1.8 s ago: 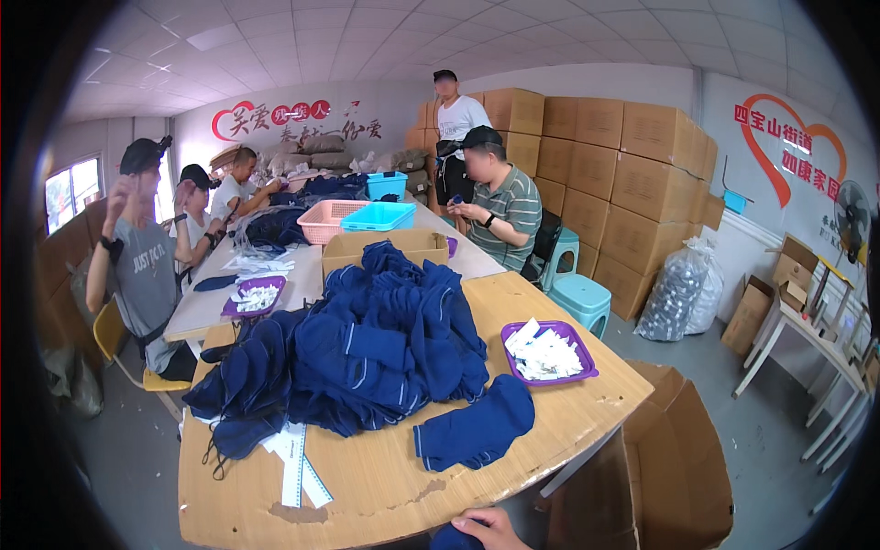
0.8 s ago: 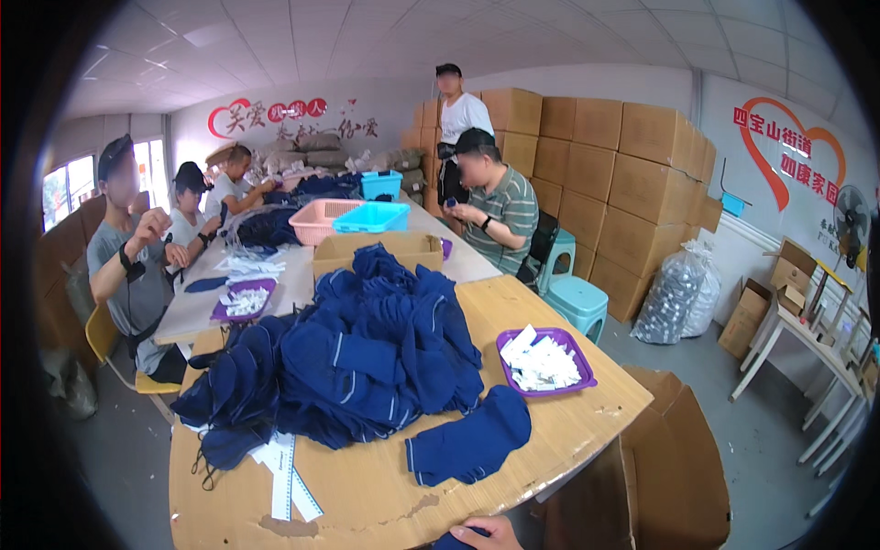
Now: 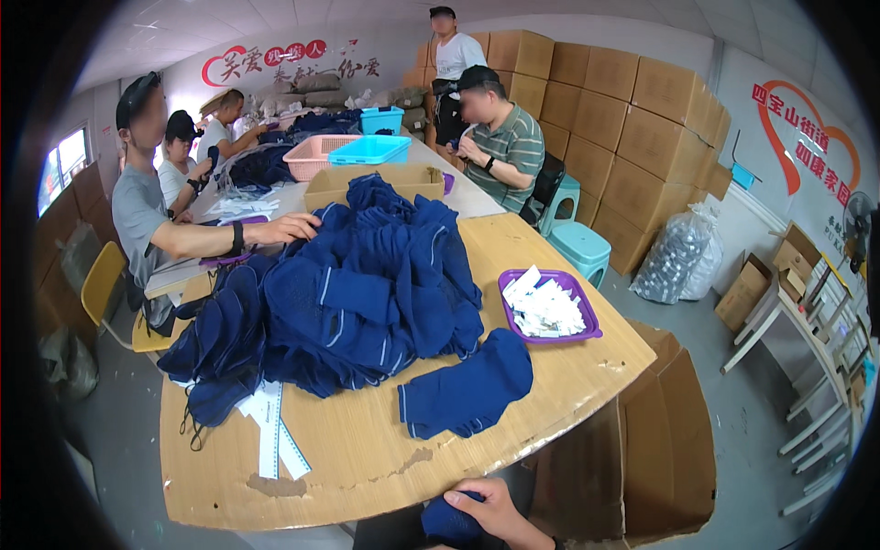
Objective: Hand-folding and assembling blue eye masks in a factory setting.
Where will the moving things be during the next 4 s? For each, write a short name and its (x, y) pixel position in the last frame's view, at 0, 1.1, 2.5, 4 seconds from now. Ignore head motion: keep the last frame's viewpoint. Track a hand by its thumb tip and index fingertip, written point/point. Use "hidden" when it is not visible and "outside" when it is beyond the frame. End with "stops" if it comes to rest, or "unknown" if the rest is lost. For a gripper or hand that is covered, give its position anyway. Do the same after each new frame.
blue socks with grip dots: (451, 518) (425, 526) outside (365, 460)
left hand: outside (423, 542)/(410, 532) outside/(448, 538) (360, 523)/(331, 498)
right hand: (446, 496)/(446, 498) (424, 525)/(425, 515) (449, 535)/(431, 529) (385, 408)/(392, 388)

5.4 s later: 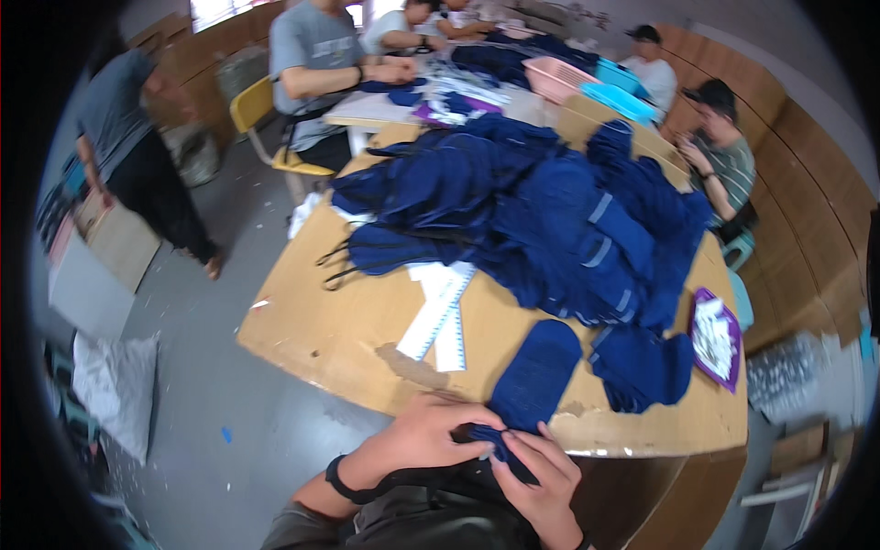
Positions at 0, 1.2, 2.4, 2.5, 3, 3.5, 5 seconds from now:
left hand: (487, 446)/(498, 421) (493, 438)/(498, 420) (477, 443)/(502, 432) (479, 440)/(503, 430) (480, 430)/(490, 396) (492, 398)/(498, 394) (497, 432)/(515, 412)
right hand: (498, 457)/(507, 438) (517, 433)/(526, 429) (521, 433)/(529, 428) (516, 447)/(527, 437) (517, 439)/(532, 427) (526, 423)/(539, 428) (516, 436)/(531, 424)

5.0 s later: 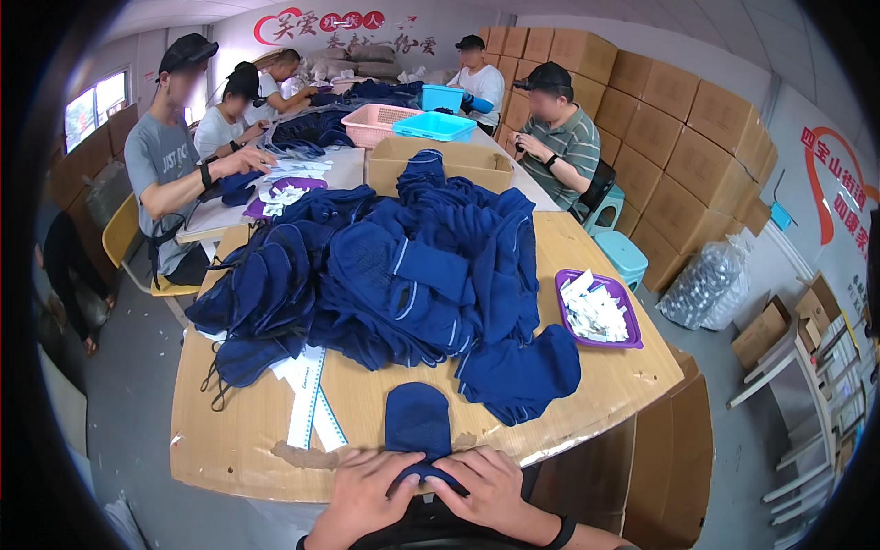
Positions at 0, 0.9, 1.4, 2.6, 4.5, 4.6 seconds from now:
blue socks with grip dots: (418, 433) (408, 431) (412, 433) (405, 427) (400, 454) (399, 455)
left hand: (414, 481)/(419, 460) (405, 483)/(421, 468) (411, 481)/(415, 463) (405, 467)/(403, 448) (395, 492)/(388, 477) (394, 493)/(387, 477)
right hand: (435, 478)/(441, 464) (435, 457)/(437, 449) (443, 485)/(433, 468) (428, 450)/(423, 439) (444, 485)/(423, 463) (443, 485)/(423, 464)

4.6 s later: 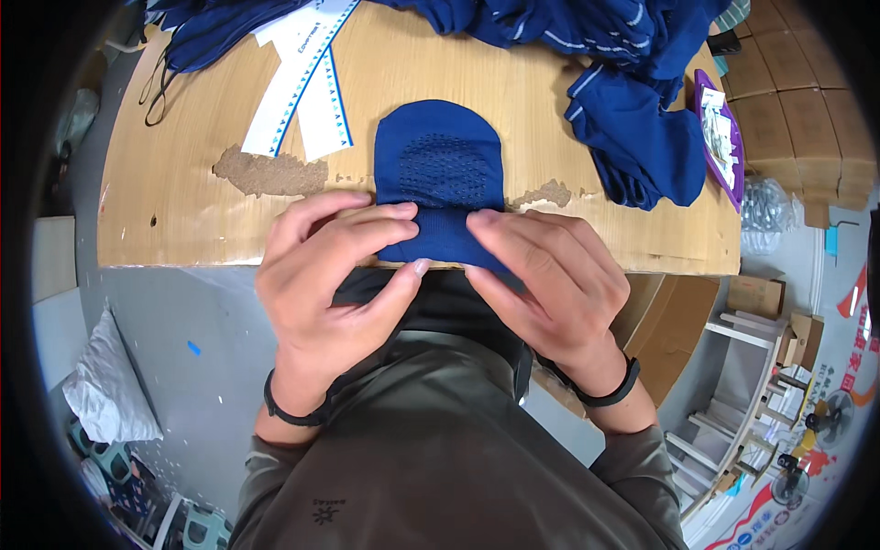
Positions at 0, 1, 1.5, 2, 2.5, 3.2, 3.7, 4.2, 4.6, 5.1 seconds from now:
blue socks with grip dots: (439, 186) (411, 231) (391, 292) (422, 286) (435, 273) (437, 277) (430, 277) (416, 277) (425, 278) (432, 270)
left hand: (406, 257)/(406, 225) (409, 311)/(416, 277) (412, 347)/(420, 313) (416, 353)/(427, 306) (429, 323)/(433, 295) (432, 344)/(433, 315) (429, 328)/(434, 312) (404, 316)/(412, 307) (413, 312)/(413, 287) (414, 323)/(410, 285)
right hand: (490, 262)/(484, 214) (482, 303)/(458, 278) (450, 362)/(478, 301) (440, 356)/(437, 321) (458, 321)/(463, 305) (451, 323)/(467, 309) (440, 328)/(457, 311) (432, 334)/(433, 310) (436, 325)/(444, 304) (434, 316)/(432, 290)

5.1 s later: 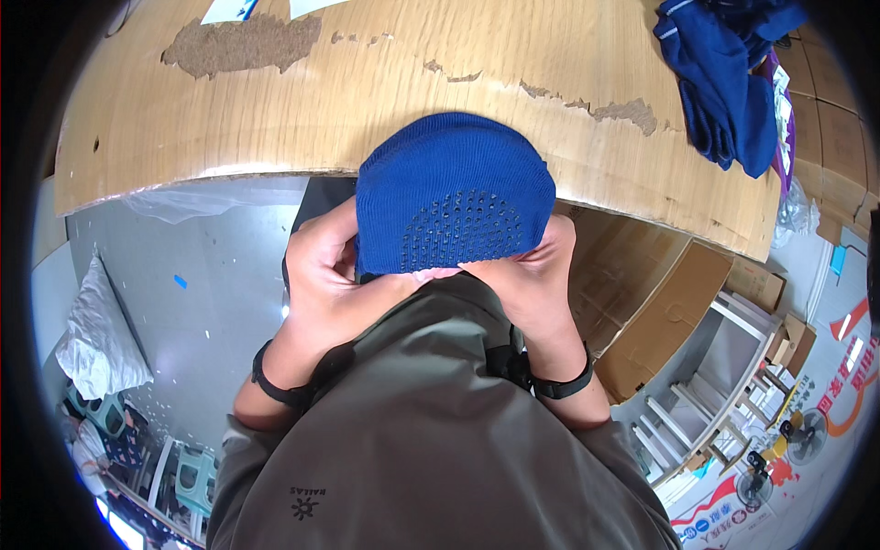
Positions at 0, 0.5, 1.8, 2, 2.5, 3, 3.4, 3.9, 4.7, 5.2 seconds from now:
blue socks with grip dots: (454, 195) (426, 224) (434, 228) (437, 232) (431, 263) (454, 256) (450, 271) (437, 293) (458, 276) (439, 282)
left hand: (422, 264)/(422, 213) (391, 242)/(404, 224) (424, 275)/(424, 229) (423, 257)/(427, 228) (398, 260)/(411, 229) (429, 289)/(419, 248) (440, 322)/(409, 278) (437, 268)/(430, 256) (447, 274)/(444, 250) (429, 286)/(434, 266)
right hand: (451, 257)/(450, 222) (447, 240)/(448, 223) (441, 274)/(441, 244) (445, 258)/(448, 239) (450, 293)/(471, 271) (451, 315)/(465, 282) (460, 302)/(464, 285) (433, 299)/(459, 249) (460, 270)/(473, 232) (441, 297)/(448, 252)

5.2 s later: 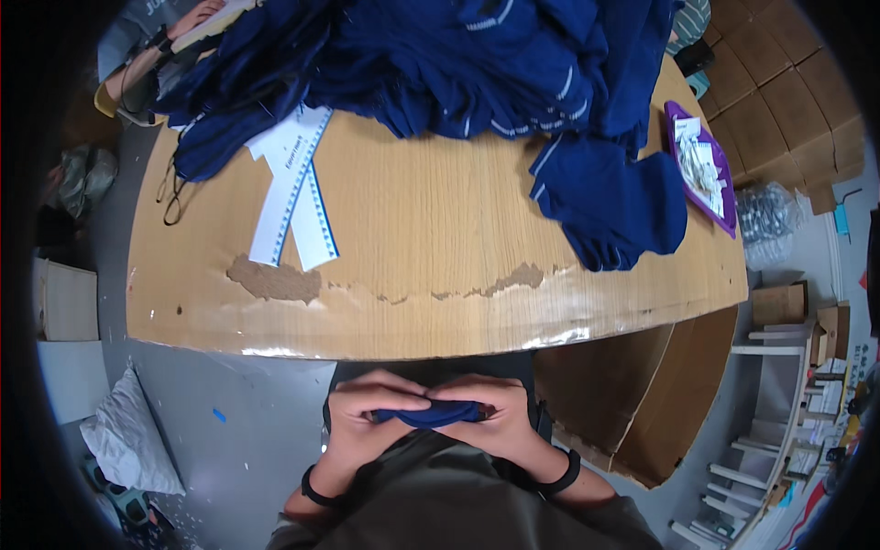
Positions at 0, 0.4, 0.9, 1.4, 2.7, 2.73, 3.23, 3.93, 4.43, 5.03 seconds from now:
blue socks with grip dots: (429, 412) (428, 406) (438, 422) (467, 395) (461, 378) (465, 378) (435, 397) (430, 438) (403, 435) (533, 399)
navy eye mask with black straps: (228, 137) (228, 137) (228, 137) (228, 137) (242, 170) (245, 170) (295, 164) (291, 212) (211, 253) (536, 307)
left hand: (423, 416)/(422, 401) (429, 423)/(428, 400) (422, 422)/(433, 402) (180, 352)/(191, 340) (210, 241)/(214, 226) (211, 242)/(215, 228) (242, 236)/(240, 227) (222, 256)/(219, 255) (173, 322)/(174, 318) (467, 424)/(480, 416)
right hand: (434, 423)/(431, 391) (445, 410)/(438, 379) (439, 433)/(446, 397) (472, 412)/(478, 379) (465, 398)/(475, 367) (467, 396)/(477, 365) (444, 408)/(437, 381) (436, 453)/(424, 430) (422, 457)/(414, 439) (480, 429)/(500, 368)

